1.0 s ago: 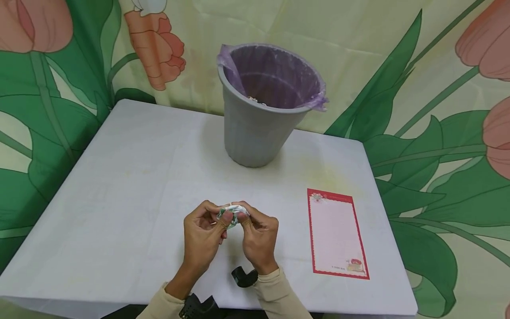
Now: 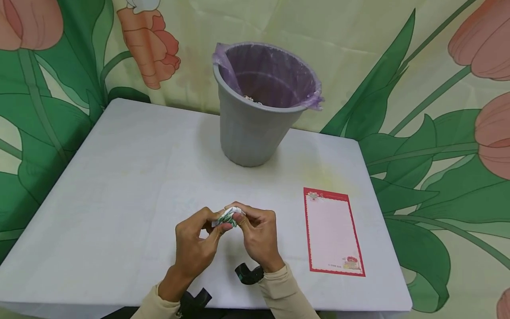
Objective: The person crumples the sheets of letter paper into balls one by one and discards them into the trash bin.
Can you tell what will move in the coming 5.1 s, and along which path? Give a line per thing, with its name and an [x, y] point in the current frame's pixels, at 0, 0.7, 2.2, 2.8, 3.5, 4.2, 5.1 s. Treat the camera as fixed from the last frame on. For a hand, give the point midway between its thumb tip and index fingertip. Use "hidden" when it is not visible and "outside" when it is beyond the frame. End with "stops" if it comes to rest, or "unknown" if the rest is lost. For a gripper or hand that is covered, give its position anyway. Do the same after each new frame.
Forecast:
green and white crumpled paper: [229, 216] [233, 205] [230, 211] [231, 213] [225, 218] [222, 218] [221, 213]
left hand: [229, 224] [230, 209] [232, 212] [232, 213] [227, 214] stops
right hand: [230, 211] [234, 197] [230, 206] [233, 209] [229, 211] [225, 215] [225, 212]

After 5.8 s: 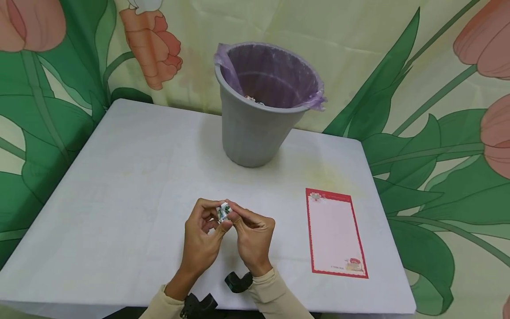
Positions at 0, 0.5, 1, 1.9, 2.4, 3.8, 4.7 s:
green and white crumpled paper: [224, 212] [220, 213] [231, 222] [228, 215] [231, 215] [229, 219] [237, 212]
right hand: [231, 208] [228, 212] [234, 219] [230, 212] [236, 211] [230, 221] [235, 214]

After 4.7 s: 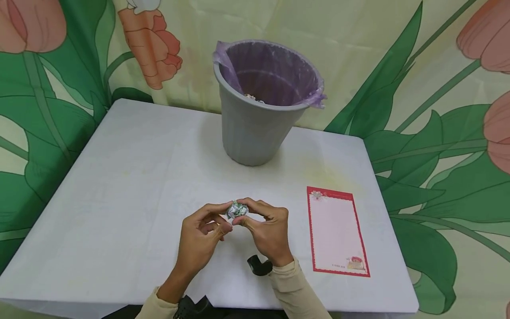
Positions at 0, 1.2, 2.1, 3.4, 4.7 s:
green and white crumpled paper: [237, 211] [237, 200] [242, 181] [254, 141] [268, 87]
left hand: [232, 215] [235, 203] [239, 183] [251, 141] [265, 87]
right hand: [235, 212] [241, 202] [249, 185] [263, 145] [276, 88]

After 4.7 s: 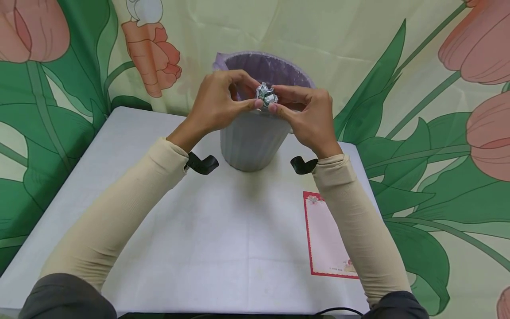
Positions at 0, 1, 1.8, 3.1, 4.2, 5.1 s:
left hand: [263, 95] [265, 83] [285, 167] [307, 220] [315, 228] [310, 230]
right hand: [274, 96] [285, 82] [324, 156] [343, 215] [352, 230] [350, 230]

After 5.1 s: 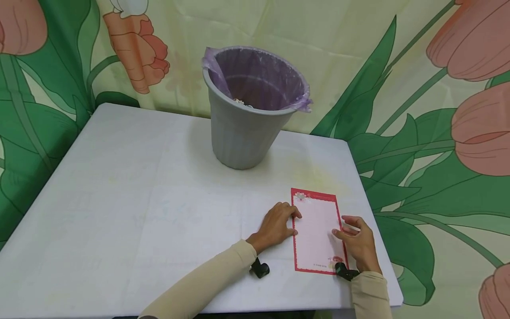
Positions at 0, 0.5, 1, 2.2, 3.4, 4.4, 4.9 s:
red-bordered pink letter paper: [317, 230] [319, 231] [323, 229] [291, 224] [269, 222] [269, 218] [269, 217]
left hand: [303, 226] [303, 227] [301, 220] [274, 202] [251, 212] [257, 223] [261, 225]
right hand: [341, 225] [340, 227] [344, 227] [314, 233] [290, 224] [284, 215] [280, 213]

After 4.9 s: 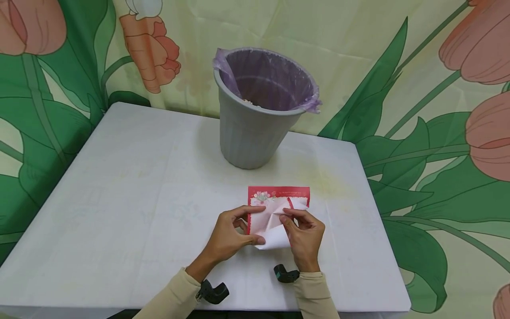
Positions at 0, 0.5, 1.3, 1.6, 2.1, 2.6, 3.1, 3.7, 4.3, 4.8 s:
red-bordered pink letter paper: [276, 216] [273, 219] [269, 217] [264, 212] [255, 207] [254, 210] [254, 210] [248, 208] [250, 207] [249, 215]
left hand: [268, 225] [271, 229] [268, 233] [264, 225] [256, 212] [255, 212] [254, 214] [250, 213] [248, 216] [244, 217]
right hand: [286, 213] [285, 211] [280, 206] [278, 204] [265, 212] [262, 215] [259, 215] [260, 210] [262, 207] [256, 211]

